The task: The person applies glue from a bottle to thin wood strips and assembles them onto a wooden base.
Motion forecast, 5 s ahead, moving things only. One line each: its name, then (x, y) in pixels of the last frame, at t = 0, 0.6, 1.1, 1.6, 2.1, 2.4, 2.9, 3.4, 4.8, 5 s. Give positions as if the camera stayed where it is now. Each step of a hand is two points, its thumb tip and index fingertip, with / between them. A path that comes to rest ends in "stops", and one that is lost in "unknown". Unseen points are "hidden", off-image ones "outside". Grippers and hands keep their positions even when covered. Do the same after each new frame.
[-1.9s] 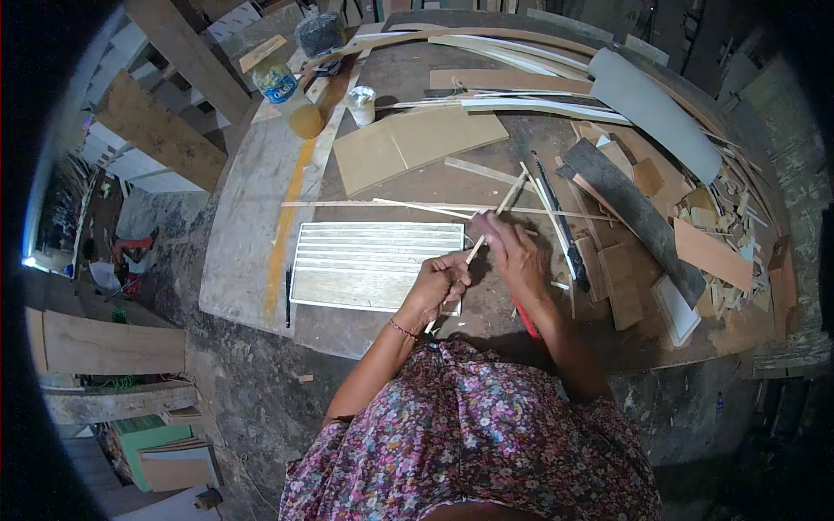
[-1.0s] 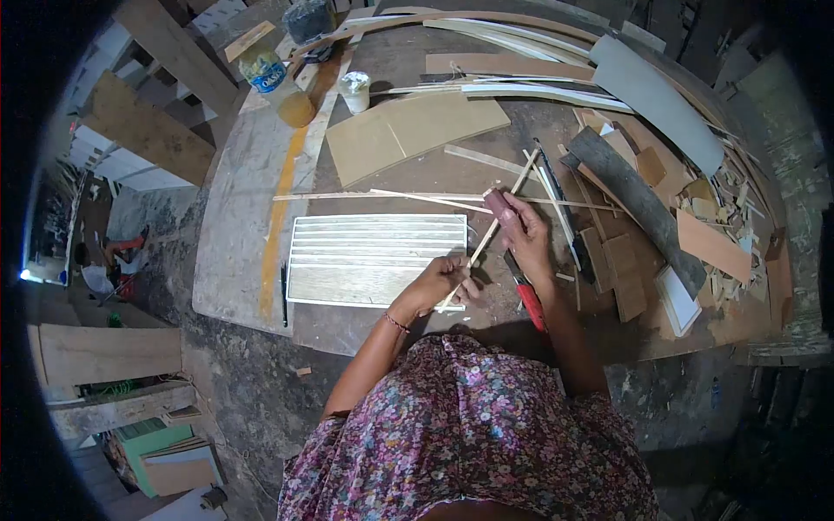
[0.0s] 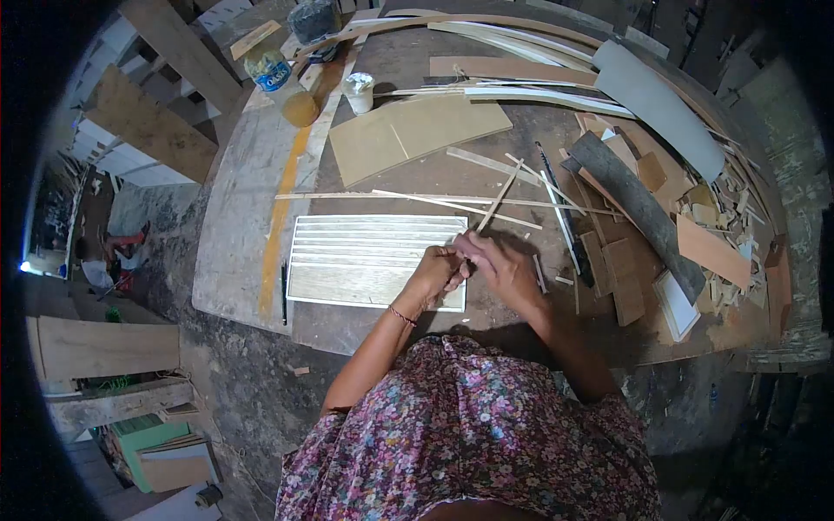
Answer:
thin wood strip: (478, 232) (482, 234) (478, 231) (477, 231) (471, 224) (474, 228) (474, 232) (476, 230) (472, 154) (456, 166)
maroon sanding block: (469, 249) (493, 221) (467, 248) (491, 221) (470, 244) (477, 238) (485, 221) (482, 232) (500, 136) (480, 138)
left hand: (461, 259)/(468, 263) (467, 267)/(469, 275) (461, 265)/(466, 275) (465, 261)/(473, 256) (456, 255)/(467, 243) (456, 252)/(473, 241) (460, 257)/(465, 249) (457, 260)/(463, 250) (430, 167)/(392, 137) (448, 160)/(448, 148)
right hand: (482, 251)/(481, 230) (501, 228)/(502, 211) (480, 258)/(477, 238) (495, 228)/(497, 209) (480, 246)/(478, 226) (484, 242)/(485, 222) (491, 229)/(493, 209) (487, 238)/(486, 214) (477, 156)/(494, 137) (453, 158)/(471, 141)

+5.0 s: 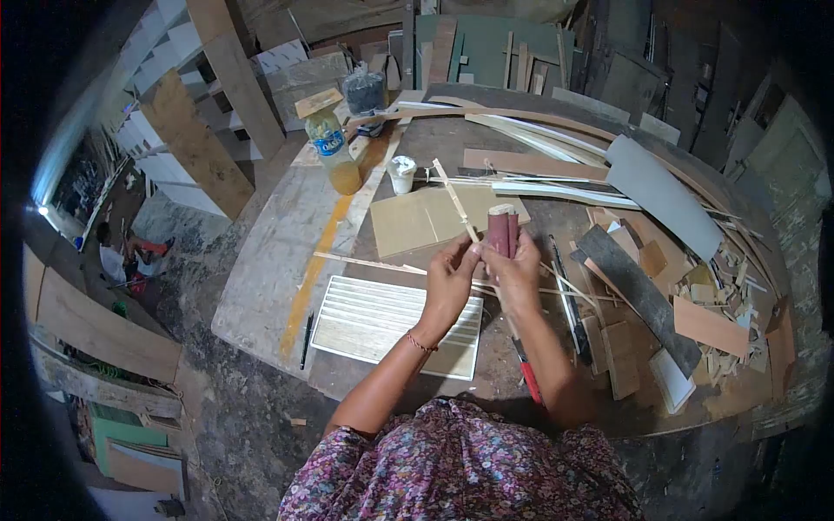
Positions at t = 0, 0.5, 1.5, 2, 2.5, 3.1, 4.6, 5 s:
thin wood strip: (481, 253) (468, 262) (459, 297) (463, 302) (462, 308) (456, 315) (446, 348) (451, 340)
maroon sanding block: (502, 232) (497, 260) (475, 289) (501, 270) (507, 264) (489, 282) (500, 282) (514, 266)
left hand: (476, 247)/(476, 238) (480, 255)/(487, 242) (469, 299)/(475, 302) (465, 306)/(471, 306) (466, 308)/(471, 305) (463, 309)/(469, 307) (468, 320)/(478, 302) (465, 329)/(476, 311)
right hand: (480, 246)/(495, 233) (495, 272)/(511, 241) (480, 301)/(476, 277) (499, 280)/(500, 256) (500, 277)/(503, 253) (490, 294)/(489, 267) (502, 293)/(500, 270) (514, 275)/(518, 251)

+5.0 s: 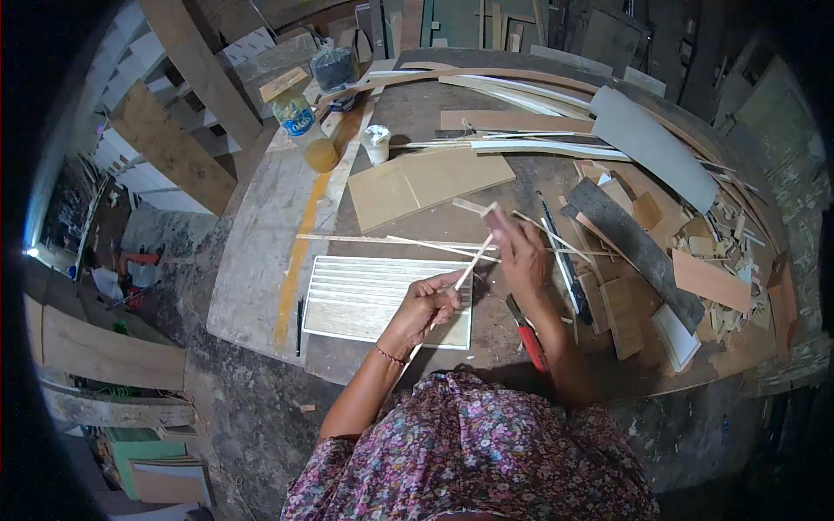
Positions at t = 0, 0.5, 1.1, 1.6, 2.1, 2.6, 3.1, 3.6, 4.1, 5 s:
thin wood strip: (439, 310) (427, 313) (395, 324) (387, 324) (371, 326) (377, 330) (373, 333) (381, 334) (374, 333) (369, 338)
maroon sanding block: (499, 225) (492, 229) (481, 243) (473, 265) (457, 275) (462, 272) (457, 277) (460, 274) (459, 280) (462, 289)
left hand: (453, 297)/(463, 277) (448, 291)/(449, 270) (452, 276)/(454, 278) (455, 279)/(460, 281) (435, 276)/(440, 278) (446, 289)/(451, 291) (441, 289)/(446, 290) (448, 295)/(453, 298) (443, 287)/(448, 289) (437, 298)/(443, 299)
right hand: (500, 235)/(502, 210) (473, 247)/(490, 217) (459, 259)/(477, 226) (471, 268)/(473, 247) (460, 277)/(460, 256) (462, 272)/(462, 252) (458, 277)/(458, 259) (461, 277)/(458, 264) (461, 279)/(461, 262) (459, 291)/(458, 276)

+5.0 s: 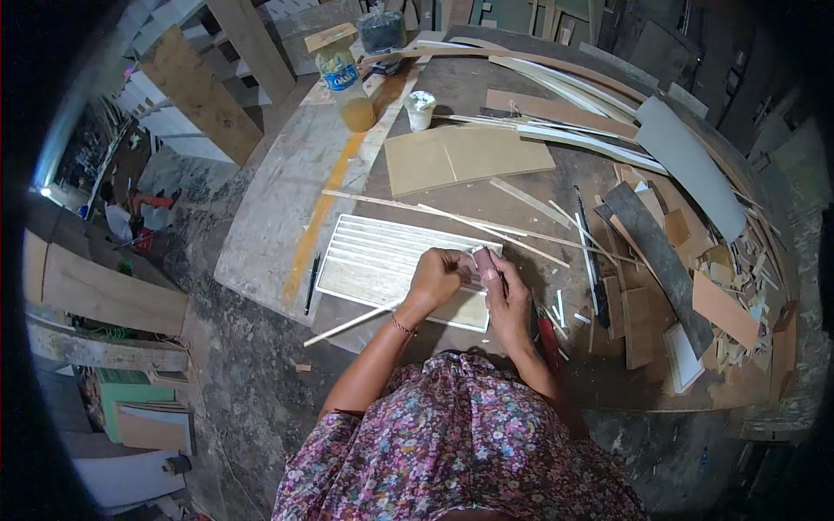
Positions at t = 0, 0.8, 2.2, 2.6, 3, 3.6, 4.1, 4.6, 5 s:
thin wood strip: (390, 306) (399, 312) (394, 307) (403, 320) (385, 317) (355, 304) (358, 314) (361, 329) (347, 347)
maroon sanding block: (487, 270) (490, 266) (502, 272) (530, 266) (562, 269) (562, 269) (560, 260) (444, 276) (419, 273)
left hand: (466, 275)/(472, 276) (476, 287)/(482, 288) (462, 261)/(466, 265) (474, 282)/(477, 282) (467, 290)/(467, 293) (423, 283)/(428, 278) (430, 279)/(437, 271) (439, 298)/(439, 303) (420, 307)/(422, 313)
right hand: (492, 270)/(492, 255) (494, 266)/(493, 255) (506, 276)/(509, 256) (524, 274)/(529, 255) (473, 282)/(471, 283) (511, 259)/(519, 250) (559, 259)/(573, 240) (455, 288)/(452, 262) (431, 286)/(426, 260)

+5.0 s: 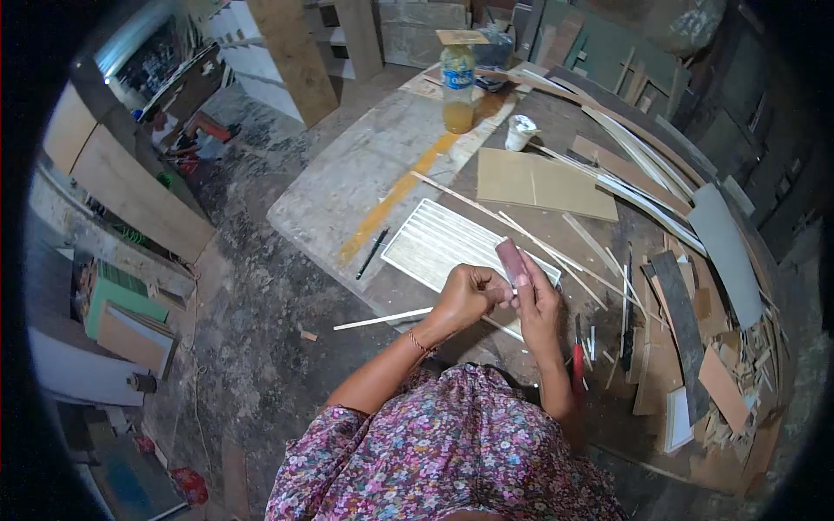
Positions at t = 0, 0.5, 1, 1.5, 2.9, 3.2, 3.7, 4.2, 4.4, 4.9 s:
thin wood strip: (425, 310) (386, 303) (378, 278) (331, 258) (317, 252) (313, 249) (325, 237) (332, 234) (340, 240) (332, 236)
maroon sanding block: (513, 264) (490, 270) (467, 228) (406, 199) (374, 185) (372, 185) (386, 181) (392, 184) (402, 178) (397, 187)
left hand: (506, 293)/(506, 299) (468, 267)/(471, 269) (458, 252)/(459, 255) (402, 221)/(403, 226) (381, 207)/(382, 210) (373, 204)/(377, 207) (393, 200)/(393, 203) (398, 195)/(400, 197) (412, 208)/(413, 212) (402, 198)/(404, 203)
right hand: (522, 277)/(522, 256) (499, 281)/(497, 259) (476, 242)/(480, 223) (419, 210)/(424, 190) (386, 199)/(393, 177) (383, 199)/(390, 177) (403, 199)/(406, 175) (410, 201)/(416, 179) (419, 197)/(425, 175) (415, 205)/(420, 185)

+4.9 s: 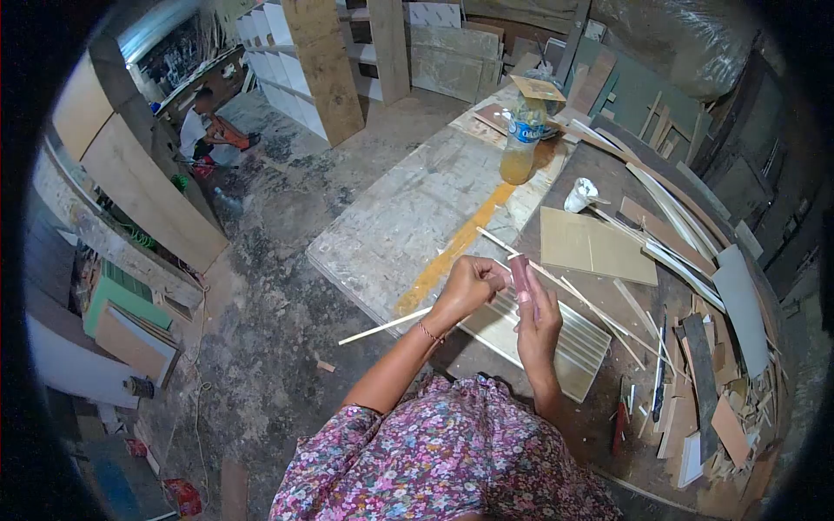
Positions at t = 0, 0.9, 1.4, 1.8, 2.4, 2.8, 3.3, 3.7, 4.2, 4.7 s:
thin wood strip: (426, 311) (440, 313) (474, 304) (487, 309) (489, 332) (491, 332) (508, 329) (506, 320) (497, 317) (484, 310)
maroon sanding block: (523, 280) (537, 284) (643, 337) (644, 354) (644, 354) (644, 354) (644, 355) (611, 312) (602, 304) (590, 308)
left hand: (507, 280)/(508, 285) (518, 287)/(519, 291) (547, 291)/(546, 287) (557, 322)/(557, 316) (556, 319)/(557, 313) (556, 314)/(558, 310) (586, 320)/(583, 321) (584, 303)/(583, 305) (575, 307)/(576, 310) (565, 304)/(565, 305)
right hand: (527, 293)/(531, 271) (539, 298)/(543, 276) (639, 337)/(652, 337) (581, 330)/(573, 333) (574, 319)/(567, 319) (573, 315)/(564, 314) (635, 353)/(651, 349) (596, 325)/(611, 306) (590, 316)/(601, 297) (578, 318)/(588, 299)

